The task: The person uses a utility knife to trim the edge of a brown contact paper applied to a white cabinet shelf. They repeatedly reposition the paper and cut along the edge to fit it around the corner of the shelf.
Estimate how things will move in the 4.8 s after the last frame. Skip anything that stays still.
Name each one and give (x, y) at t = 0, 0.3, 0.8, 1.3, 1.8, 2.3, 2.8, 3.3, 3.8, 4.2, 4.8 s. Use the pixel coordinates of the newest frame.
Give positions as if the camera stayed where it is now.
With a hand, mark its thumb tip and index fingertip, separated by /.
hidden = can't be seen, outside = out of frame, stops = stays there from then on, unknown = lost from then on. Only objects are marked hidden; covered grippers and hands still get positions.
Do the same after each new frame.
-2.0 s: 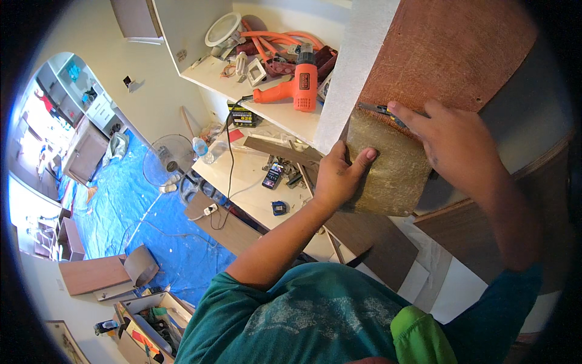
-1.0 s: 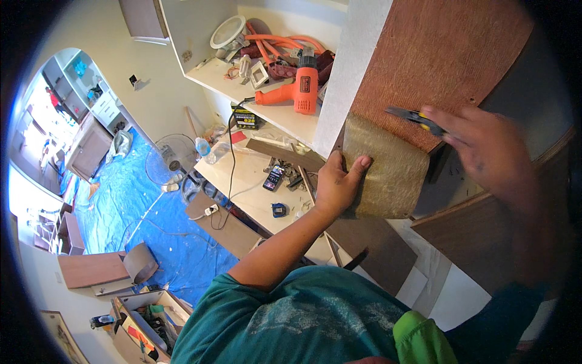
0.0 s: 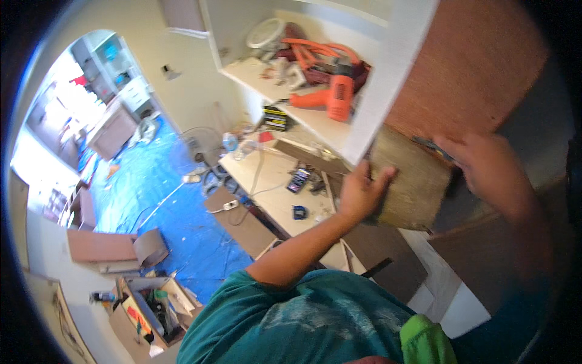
yellow and black utility knife: (441, 150) (480, 177) (530, 184) (532, 181) (537, 185) (536, 202) (536, 205) stops
brown contact paper sheet: (407, 182) (413, 181) (409, 181) (407, 168) (406, 167) (406, 168) stops
left hand: (394, 170)/(374, 176) (409, 164)/(386, 164) (438, 169)/(440, 145) (457, 183)/(460, 156) (449, 191)/(452, 175) stops
right hand: (465, 157)/(447, 138) (500, 190)/(489, 165) (530, 195)/(536, 176) (529, 194)/(535, 178) (534, 192)/(537, 180) (537, 196)/(532, 189) (528, 202)/(532, 191) (527, 205)/(533, 193) (526, 206)/(528, 195) stops

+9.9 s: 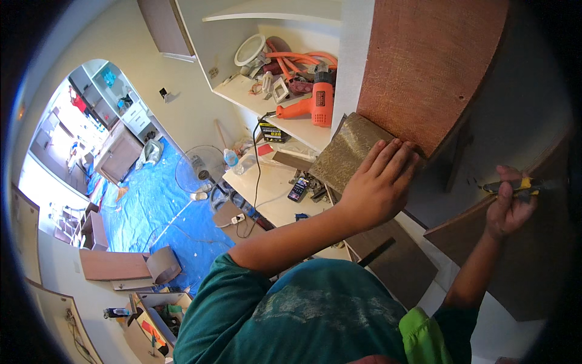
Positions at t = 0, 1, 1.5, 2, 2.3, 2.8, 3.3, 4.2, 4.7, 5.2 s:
yellow and black utility knife: (520, 187) (445, 164) (460, 179) (472, 156) (462, 127) (425, 137) (387, 131) (451, 171) (468, 203) (436, 183)
brown contact paper sheet: (362, 160) (363, 160) (364, 159) (367, 161) (367, 162) (366, 166) (364, 164) (357, 164) (373, 162) (382, 174)
left hand: (403, 193)/(416, 155) (379, 209)/(399, 170) (376, 210)/(394, 173) (406, 206)/(410, 155) (404, 203)/(405, 141) (392, 210)/(396, 154) (392, 210)/(395, 155) (386, 209)/(388, 153) (407, 162)/(398, 139) (405, 167)/(396, 146)
right hand: (507, 186)/(517, 168) (463, 177)/(459, 160) (478, 197)/(471, 180) (487, 175)/(482, 147) (478, 149)/(470, 111) (453, 161)/(434, 128) (411, 142)/(399, 125) (484, 187)/(462, 163) (457, 199)/(459, 185) (421, 176)/(423, 164)

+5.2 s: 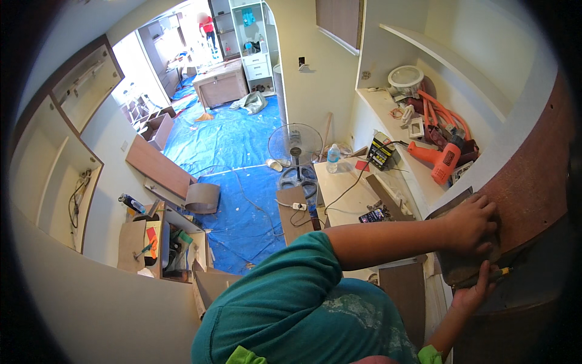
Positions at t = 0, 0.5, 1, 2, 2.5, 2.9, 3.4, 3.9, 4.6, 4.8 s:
yellow and black utility knife: (491, 276) (487, 273) (486, 272) (446, 295) (464, 296) (459, 308) (467, 310) (471, 308) (497, 292) (504, 282)
brown contact paper sheet: (465, 246) (462, 239) (457, 237) (457, 249) (474, 242) (461, 238) (459, 240) (475, 242) (459, 228) (458, 228)
left hand: (485, 249)/(487, 231) (494, 254)/(492, 234) (485, 264)/(490, 239) (472, 277)/(479, 269) (482, 233)/(490, 206) (461, 213)/(447, 213) (449, 223)/(438, 227) (480, 251)/(498, 224) (450, 263)/(479, 253) (449, 265)/(477, 254)
right hand: (486, 264)/(490, 257) (482, 264)/(486, 250) (471, 269)/(471, 254) (463, 280)/(461, 261) (464, 288)/(465, 286) (458, 305)/(458, 301) (463, 309)/(466, 303) (470, 306)/(473, 299) (491, 302)/(499, 289) (501, 297)/(510, 282)

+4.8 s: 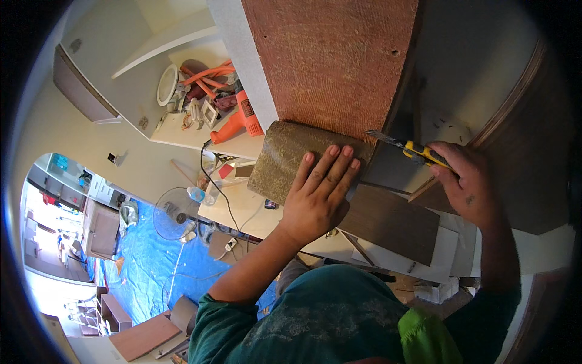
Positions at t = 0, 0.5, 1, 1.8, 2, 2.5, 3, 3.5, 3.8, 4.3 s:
yellow and black utility knife: (418, 152) (376, 135) (437, 165) (404, 147) (438, 175) (434, 145) (415, 148) (375, 141) (402, 155) (385, 144)
left hand: (341, 198)/(354, 162) (339, 201)/(354, 166) (337, 202)/(351, 165) (331, 200)/(346, 170) (330, 200)/(345, 170) (357, 175)/(366, 137) (341, 193)/(360, 159) (340, 195)/(360, 163) (338, 196)/(360, 165) (336, 196)/(357, 165)
right hand: (433, 167)/(427, 143) (405, 152)/(401, 137) (461, 176)/(450, 159) (429, 163)/(424, 149) (460, 181)/(450, 161) (446, 166)/(447, 158) (422, 162)/(417, 138) (380, 157)/(399, 150) (406, 170)/(420, 165) (387, 158)/(405, 154)

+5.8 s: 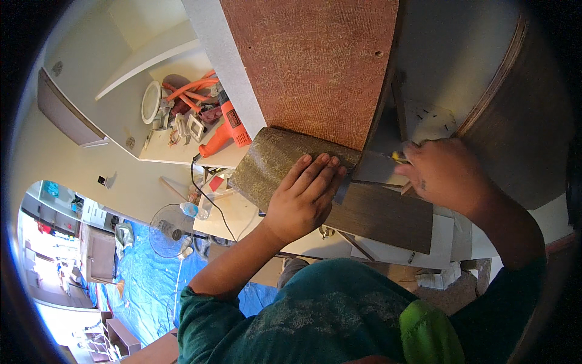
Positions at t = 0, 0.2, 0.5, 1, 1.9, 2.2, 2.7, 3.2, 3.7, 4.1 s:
yellow and black utility knife: (398, 157) (400, 148) (344, 138) (407, 157) (393, 153) (370, 151) (406, 168) (370, 147) (368, 152) (392, 153)
right hand: (405, 171)/(419, 166) (404, 164)/(419, 162) (350, 154)/(369, 147) (409, 171)/(423, 164) (395, 168)/(412, 166) (375, 164)/(390, 159) (410, 179)/(421, 171) (374, 161)/(390, 155) (371, 167)/(387, 160) (394, 169)/(411, 164)

